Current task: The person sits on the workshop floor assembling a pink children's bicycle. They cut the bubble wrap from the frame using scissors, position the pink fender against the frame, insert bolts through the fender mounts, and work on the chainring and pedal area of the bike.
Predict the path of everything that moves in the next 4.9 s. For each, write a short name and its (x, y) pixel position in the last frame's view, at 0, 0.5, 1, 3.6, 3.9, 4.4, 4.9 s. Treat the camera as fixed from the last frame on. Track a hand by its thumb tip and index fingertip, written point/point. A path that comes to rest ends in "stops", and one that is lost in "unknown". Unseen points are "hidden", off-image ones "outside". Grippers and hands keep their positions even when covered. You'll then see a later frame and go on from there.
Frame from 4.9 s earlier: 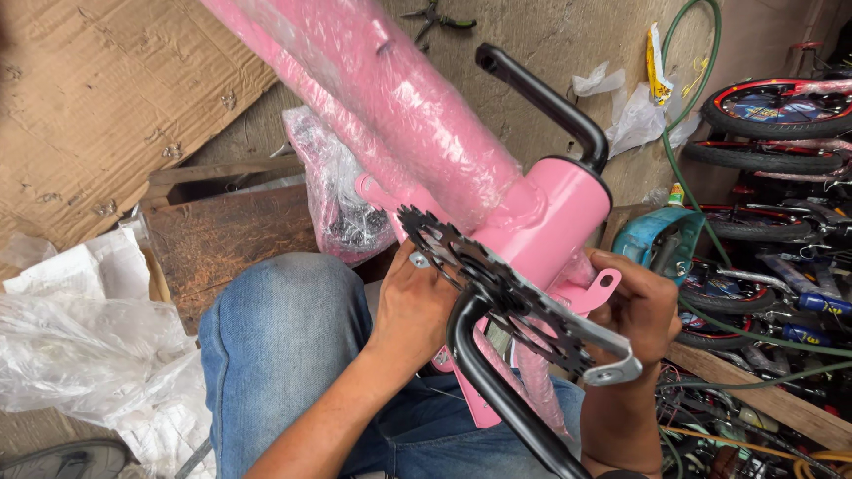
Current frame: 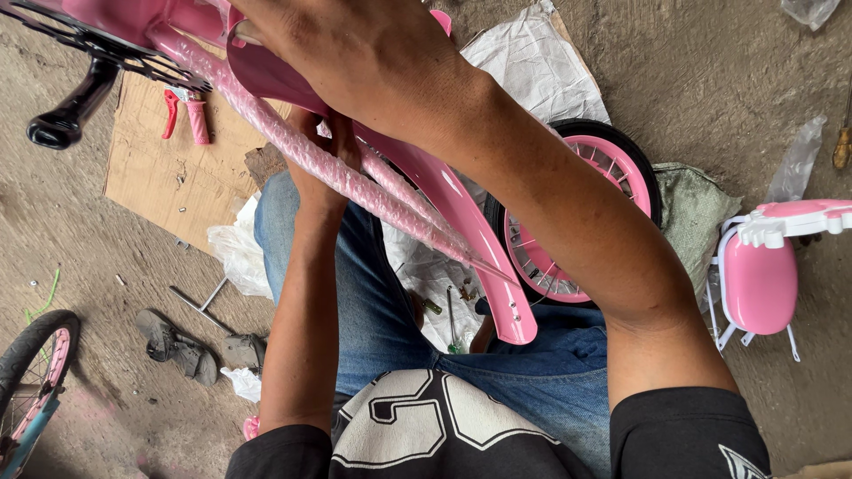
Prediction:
pink bicycle frame with crank: (166, 33) (217, 159) (245, 113) hidden (299, 66) (353, 43) outside
pink fender: (429, 184) (425, 190) (277, 74) hidden (427, 189) (439, 194) (419, 188)
small metal bolt: hidden hidden hidden hidden (525, 261) (578, 219) (338, 53)
left hand: (347, 99)/(340, 97) (280, 95)/(270, 89) (246, 36)/(233, 28) unknown

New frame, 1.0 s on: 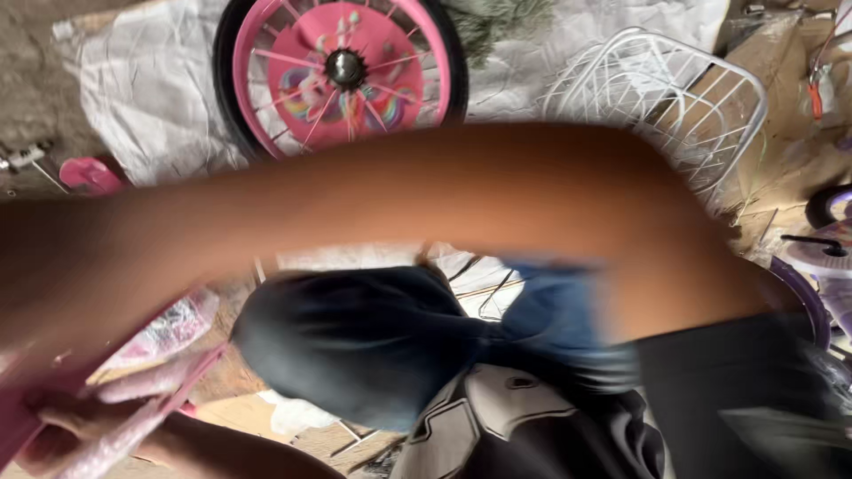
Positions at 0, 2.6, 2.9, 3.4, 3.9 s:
pink bicycle frame with crank: (87, 432) hidden (57, 356) (16, 308) outside
pink fender: (47, 392) hidden (237, 253) (220, 262) (196, 292)
small metal bolt: hidden hidden (383, 140) (249, 128) outside
right hand: (79, 242)/outside (442, 159)/(454, 159) (379, 146)/(403, 140) (264, 149)/(254, 117) outside

